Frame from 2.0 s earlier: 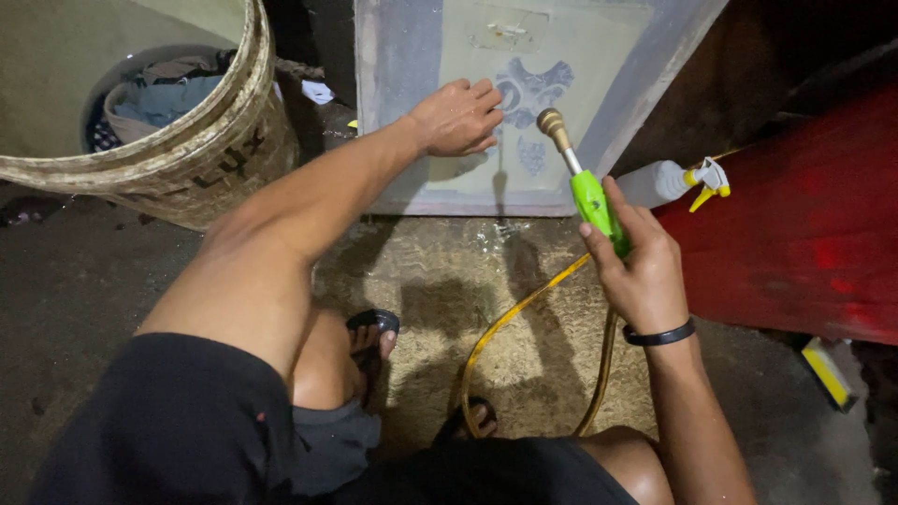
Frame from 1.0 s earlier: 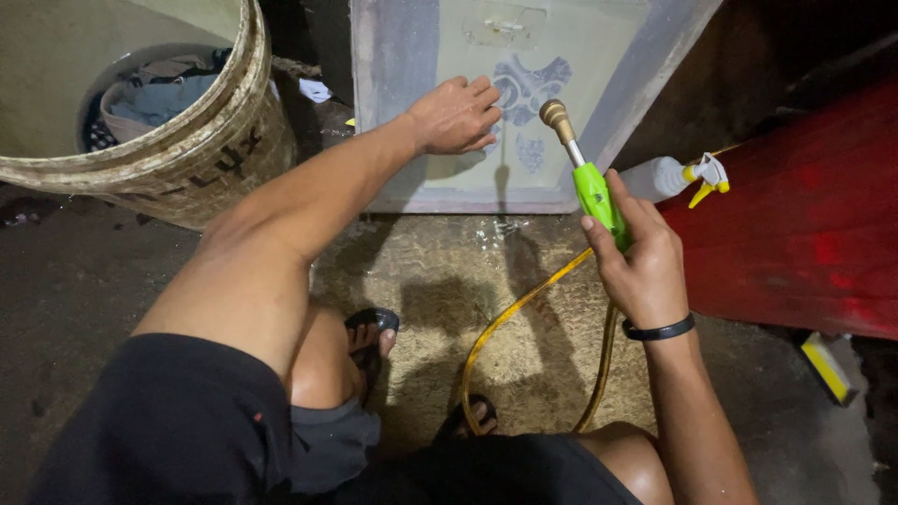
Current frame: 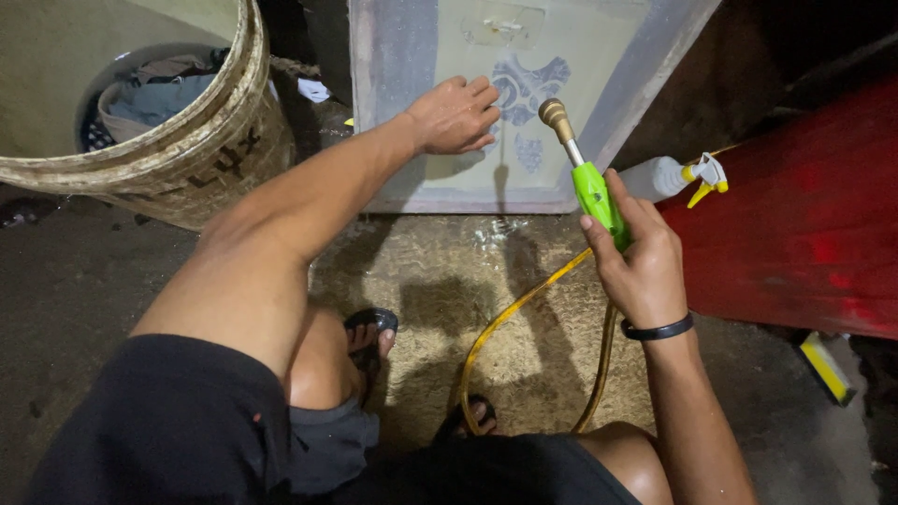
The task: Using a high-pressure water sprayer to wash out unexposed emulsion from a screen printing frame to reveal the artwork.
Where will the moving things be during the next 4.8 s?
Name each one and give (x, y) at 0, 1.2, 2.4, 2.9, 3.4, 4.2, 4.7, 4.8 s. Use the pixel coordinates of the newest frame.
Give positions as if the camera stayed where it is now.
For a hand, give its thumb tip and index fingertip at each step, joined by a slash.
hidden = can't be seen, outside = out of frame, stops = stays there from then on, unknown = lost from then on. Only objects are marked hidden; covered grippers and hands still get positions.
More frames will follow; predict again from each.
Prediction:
green spray wand with brass nozzle and yellow hose: (589, 182) (606, 228) (628, 227) (636, 229) (631, 236) (617, 262) (608, 269) (605, 264)
left hand: (492, 140)/(481, 114) (487, 153)/(530, 100) (514, 143)/(557, 85) (519, 144)/(569, 82) (517, 162)/(561, 101) (506, 191)/(541, 152) (491, 217)/(529, 186) (506, 208)/(545, 163)
right hand: (587, 221)/(612, 169) (605, 264)/(624, 214) (627, 265)/(650, 216) (632, 269)/(656, 218) (630, 271)/(652, 222) (610, 295)/(623, 246) (611, 300)/(619, 255) (611, 302)/(621, 254)

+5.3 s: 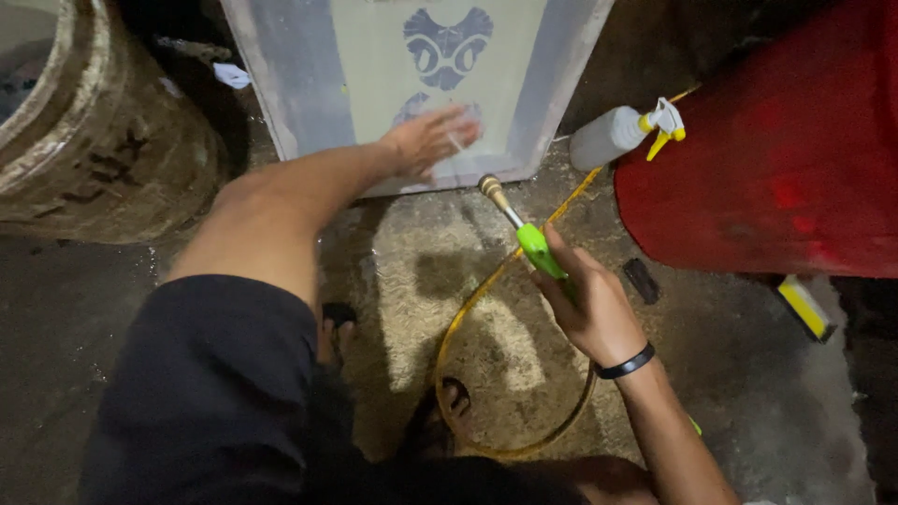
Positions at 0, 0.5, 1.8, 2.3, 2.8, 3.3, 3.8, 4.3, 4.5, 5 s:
green spray wand with brass nozzle and yellow hose: (532, 240) (507, 252) (508, 245) (508, 240) (521, 225) (517, 224) (512, 227) (510, 228) (512, 227) (517, 226)
left hand: (436, 190)/(475, 142) (376, 196)/(422, 150) (348, 227)/(368, 197) (354, 251)/(348, 238) (349, 239)/(340, 224) (350, 239)/(343, 223) (356, 238)/(348, 222) (357, 232)/(348, 216) (357, 228)/(346, 214) (357, 239)/(348, 223)
right hand: (535, 280)/(547, 222) (517, 291)/(523, 233) (514, 290)/(518, 235) (519, 278)/(523, 226) (528, 267)/(538, 212) stops

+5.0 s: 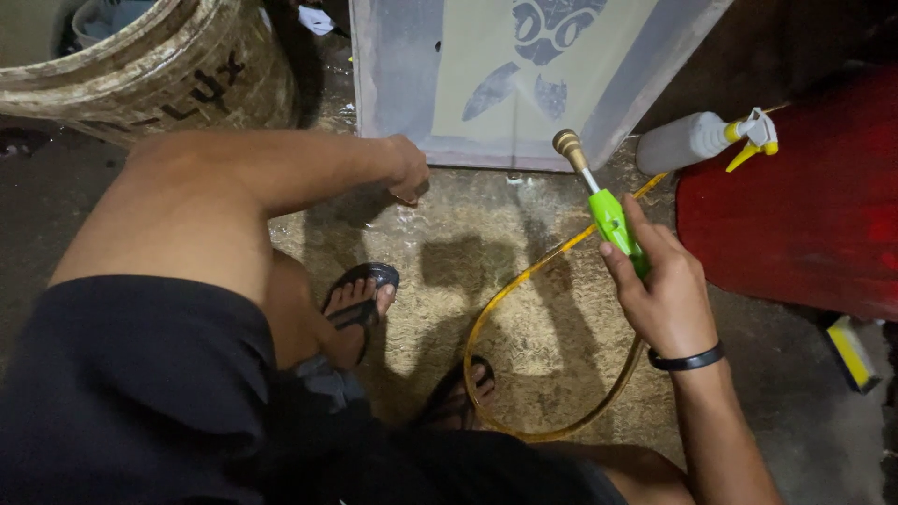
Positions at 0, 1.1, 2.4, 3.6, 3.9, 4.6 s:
green spray wand with brass nozzle and yellow hose: (606, 209) (597, 211) (648, 181) (641, 169) stops
right hand: (607, 250)/(623, 200) (601, 252)/(617, 202) (640, 224)/(669, 174) (637, 214)/(673, 156) stops

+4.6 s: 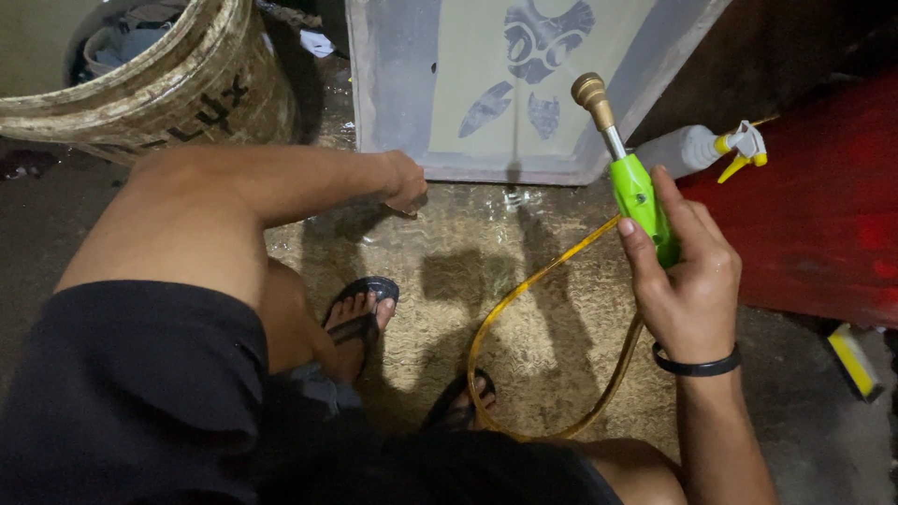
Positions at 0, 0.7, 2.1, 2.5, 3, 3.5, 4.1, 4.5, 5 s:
green spray wand with brass nozzle and yellow hose: (631, 178) (611, 193) (670, 200) (697, 303) (749, 331) (798, 357) (656, 166) (644, 160) (638, 158)
left hand: (412, 207)/(397, 201) (413, 213)/(397, 200) (473, 155)/(461, 145) (419, 183)/(417, 187) (418, 215)/(426, 205) (506, 88)/(500, 28) (509, 55)/outside (524, 58)/outside (526, 59)/outside
right hand: (627, 223)/(661, 167) (609, 239)/(635, 178) (666, 239)/(699, 185) (699, 336)/(710, 291) unknown

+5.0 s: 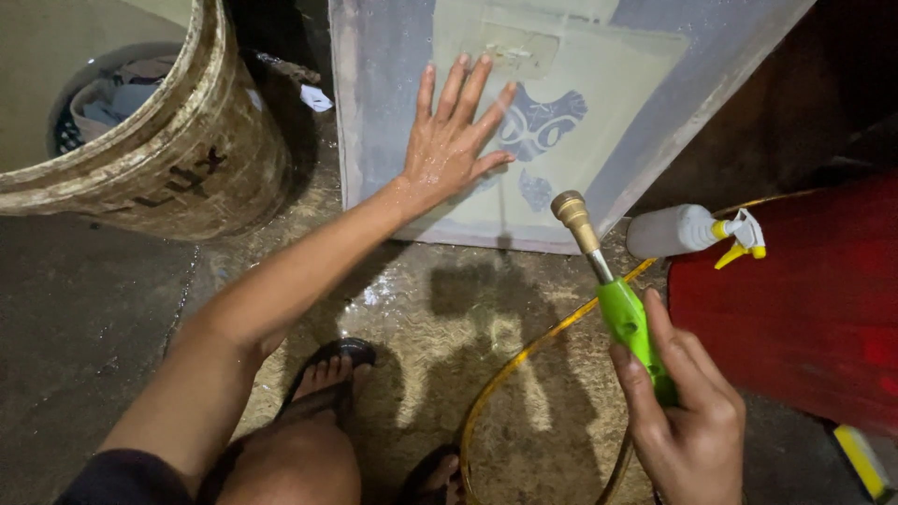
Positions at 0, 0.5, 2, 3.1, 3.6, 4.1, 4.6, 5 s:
left hand: (516, 159)/(516, 84) (521, 161)/(513, 84) (477, 207)/(460, 135) (477, 208)/(459, 135) (483, 210)/(459, 133) (490, 213)/(469, 136) stops

